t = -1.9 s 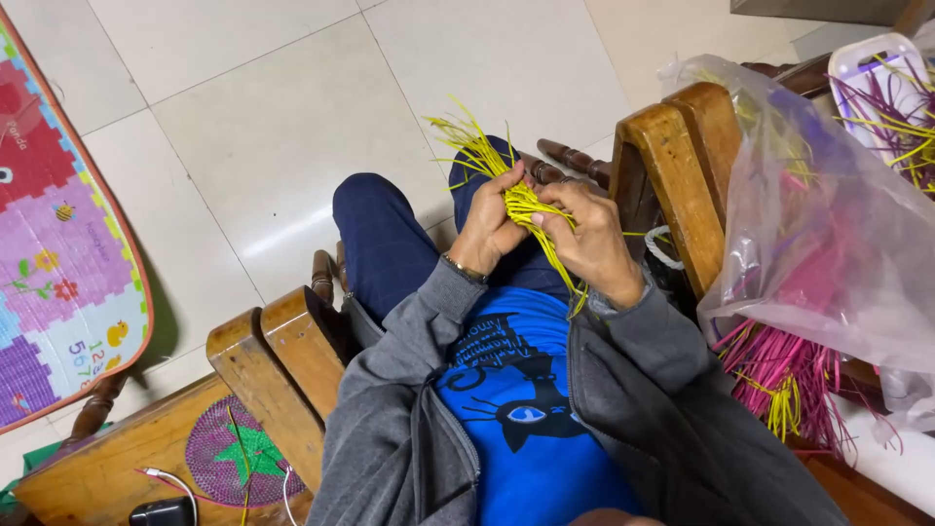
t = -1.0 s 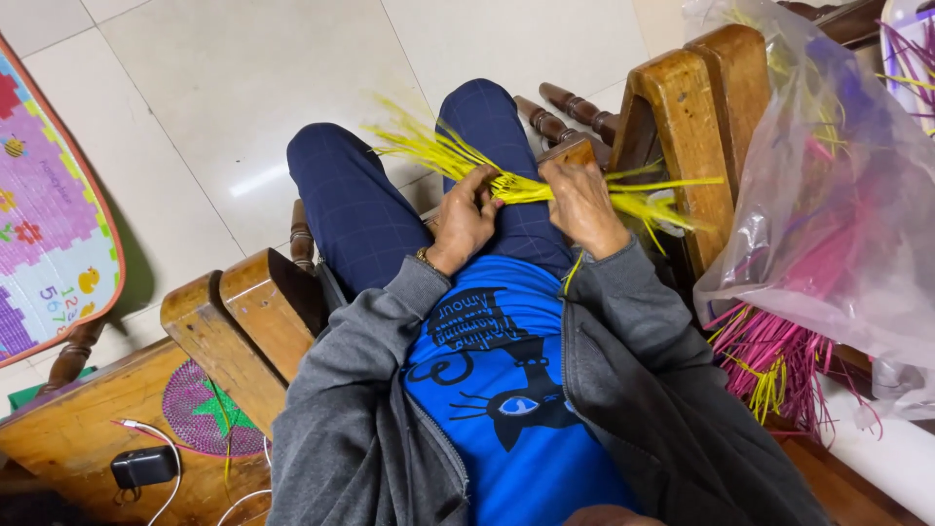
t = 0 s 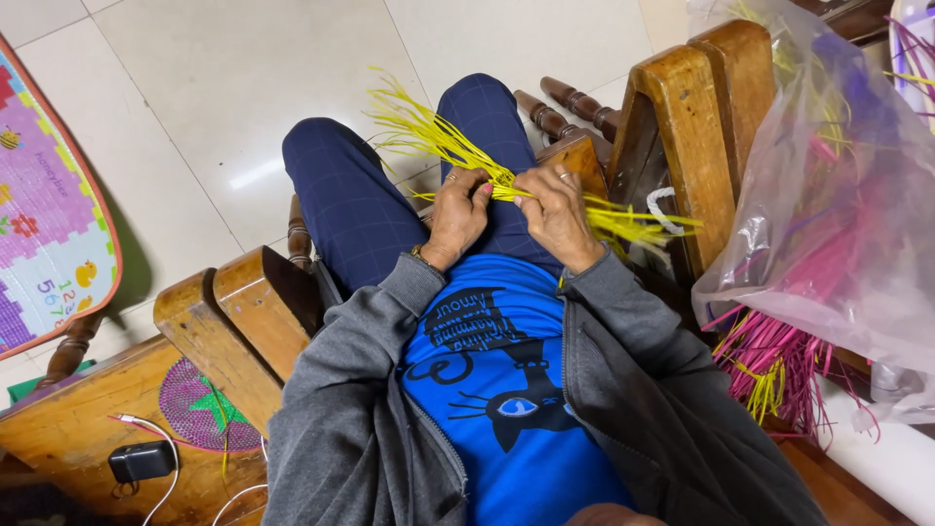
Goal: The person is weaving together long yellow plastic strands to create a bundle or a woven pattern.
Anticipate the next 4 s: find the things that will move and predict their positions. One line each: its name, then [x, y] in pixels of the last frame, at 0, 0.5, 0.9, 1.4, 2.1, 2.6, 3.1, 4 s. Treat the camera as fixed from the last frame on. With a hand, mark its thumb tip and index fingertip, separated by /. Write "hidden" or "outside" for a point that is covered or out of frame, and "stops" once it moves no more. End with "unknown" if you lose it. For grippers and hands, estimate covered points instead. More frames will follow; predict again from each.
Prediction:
left hand: [489, 184]/[487, 176] [492, 184]/[496, 184] [495, 190]/[488, 184] [489, 191]/[492, 188] [496, 191]/[498, 195] [496, 190]/[494, 186] [497, 183]/[498, 177] [510, 202]/[512, 201]
right hand: [516, 195]/[514, 186] [510, 190]/[511, 191] [508, 198]/[508, 198] [497, 202]/[504, 202] [497, 192]/[506, 186] [500, 191]/[493, 187] [504, 187]/[497, 177] [441, 284]/[435, 281]

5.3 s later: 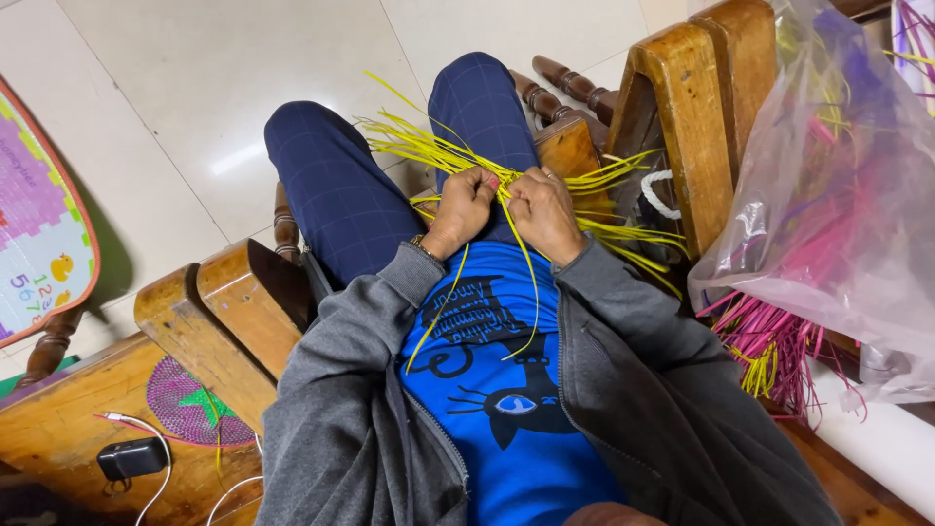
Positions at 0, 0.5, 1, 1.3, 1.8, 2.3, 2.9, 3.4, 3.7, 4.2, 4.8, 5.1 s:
right hand: [511, 198]/[511, 199] [609, 113]/[574, 139] [513, 192]/[498, 195] [503, 193]/[491, 197] [501, 178]/[497, 175] [449, 234]/[450, 240] [496, 215]/[513, 221] [564, 113]/[538, 127] [503, 182]/[496, 181] [505, 193]/[503, 201] [519, 173]/[517, 173] [511, 186]/[512, 180]

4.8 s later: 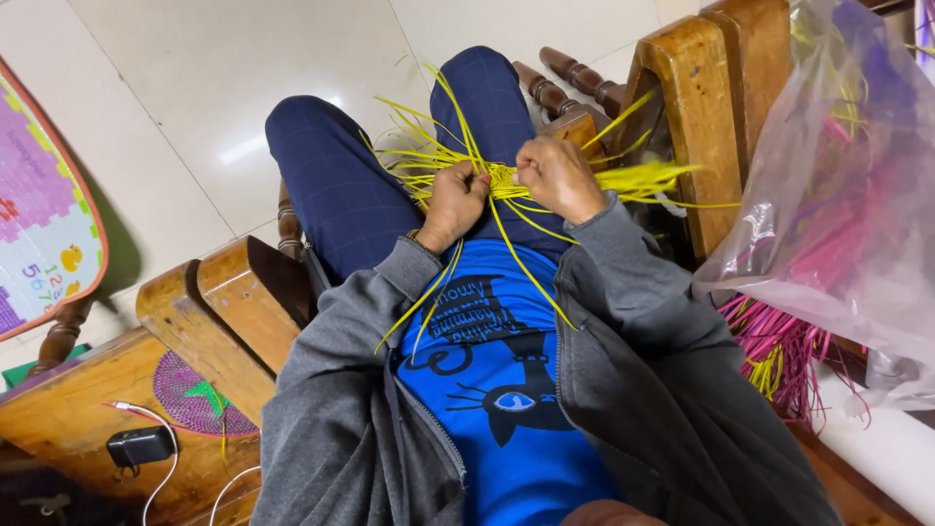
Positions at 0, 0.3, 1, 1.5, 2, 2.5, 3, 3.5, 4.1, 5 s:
left hand: [483, 178]/[484, 183] [483, 177]/[484, 184] [486, 175]/[485, 182] [485, 172]/[491, 179] [483, 174]/[489, 180] [484, 172]/[489, 179] [470, 160]/[480, 175] [487, 175]/[489, 182] [487, 181]/[484, 187] [477, 179]/[472, 184]
right hand: [521, 169]/[519, 169] [513, 182]/[514, 176] [504, 170]/[502, 174] [503, 171]/[491, 176] [524, 186]/[518, 189] [513, 183]/[509, 181] [499, 182]/[502, 166] [487, 198]/[497, 166] [485, 183]/[488, 179] [489, 163]/[492, 165]

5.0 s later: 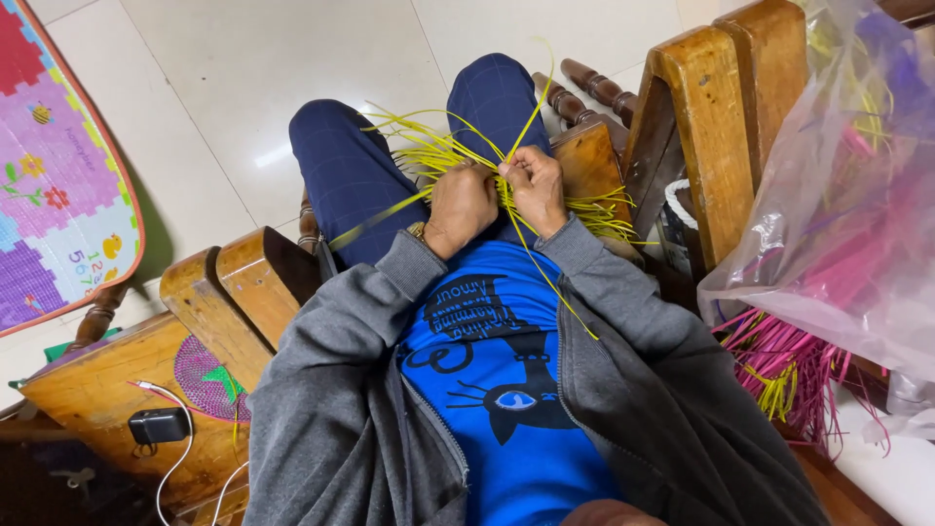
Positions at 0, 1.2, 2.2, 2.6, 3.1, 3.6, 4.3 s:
left hand: [490, 181]/[486, 186] [498, 191]/[505, 191] [477, 184]/[478, 193] [478, 178]/[478, 187] [480, 177]/[484, 176] [484, 178]/[486, 171] [489, 183]/[488, 182]
right hand: [503, 167]/[506, 168] [503, 215]/[504, 219] [488, 224]/[501, 170] [512, 218]/[510, 169] [499, 191]/[493, 157] [513, 167]/[503, 157] [496, 199]/[488, 182]

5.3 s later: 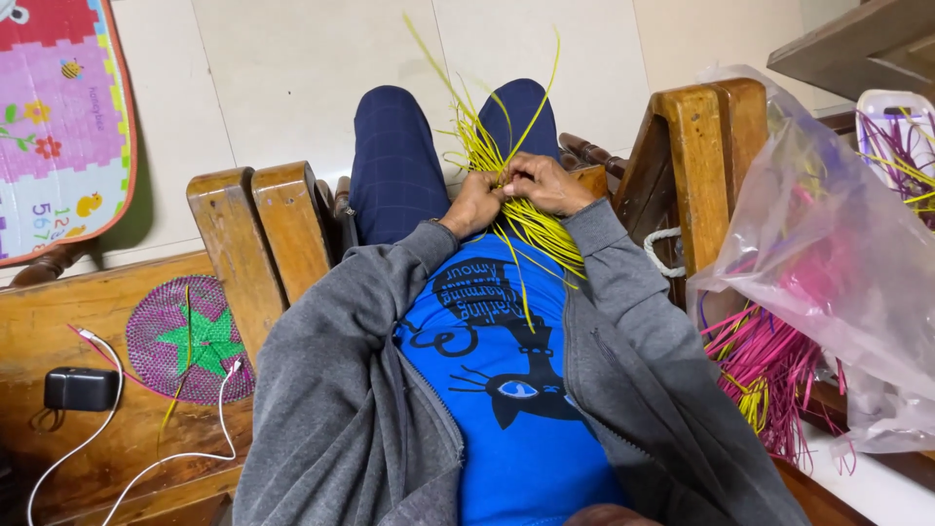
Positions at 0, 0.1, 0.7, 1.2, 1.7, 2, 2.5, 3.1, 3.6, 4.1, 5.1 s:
left hand: [511, 188]/[516, 191] [509, 188]/[513, 190] [507, 196]/[495, 204] [500, 175]/[492, 187] [505, 181]/[503, 188] [503, 179]/[501, 186] [500, 182]/[495, 192] [499, 180]/[491, 192] [497, 179]/[488, 189] [501, 189]/[495, 193] [503, 191]/[501, 194]
right hand: [503, 190]/[507, 187] [503, 183]/[508, 182] [494, 107]/[491, 108] [517, 183]/[511, 184] [517, 198]/[508, 200] [524, 181]/[513, 178] [506, 187]/[505, 188] [518, 174]/[519, 170] [513, 186]/[513, 176] [521, 183]/[513, 179] [513, 188]/[508, 185]

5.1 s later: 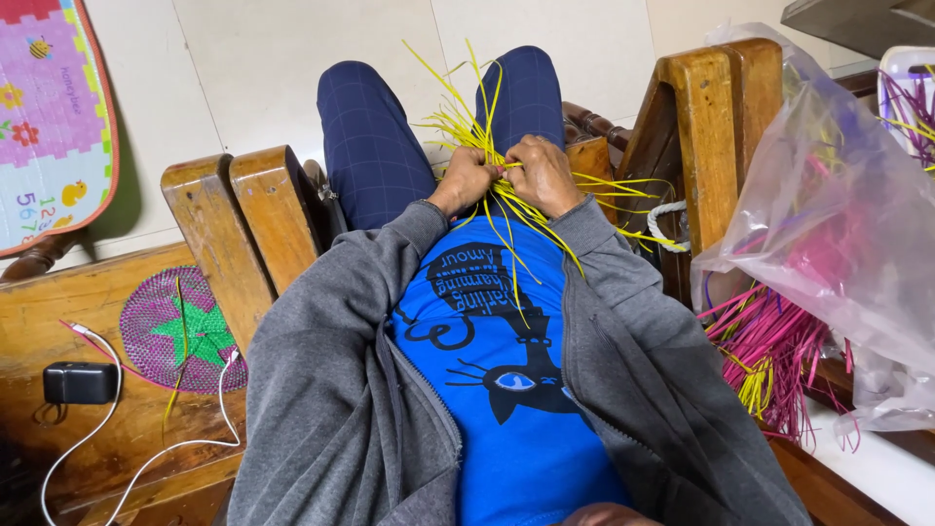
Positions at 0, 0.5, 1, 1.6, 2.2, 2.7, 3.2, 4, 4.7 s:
left hand: [502, 170]/[501, 173] [508, 167]/[508, 175] [498, 160]/[498, 164] [492, 152]/[491, 166] [491, 151]/[478, 157] [491, 149]/[482, 157] [491, 152]/[485, 158] [500, 171]/[495, 167] [501, 165]/[496, 165]
right hand: [513, 168]/[508, 164] [520, 155]/[520, 157] [521, 155]/[525, 143] [503, 164]/[506, 161] [667, 108]/[725, 64] [665, 109]/[729, 62] [665, 107]/[729, 64] [497, 151]/[497, 146] [505, 136]/[503, 133]

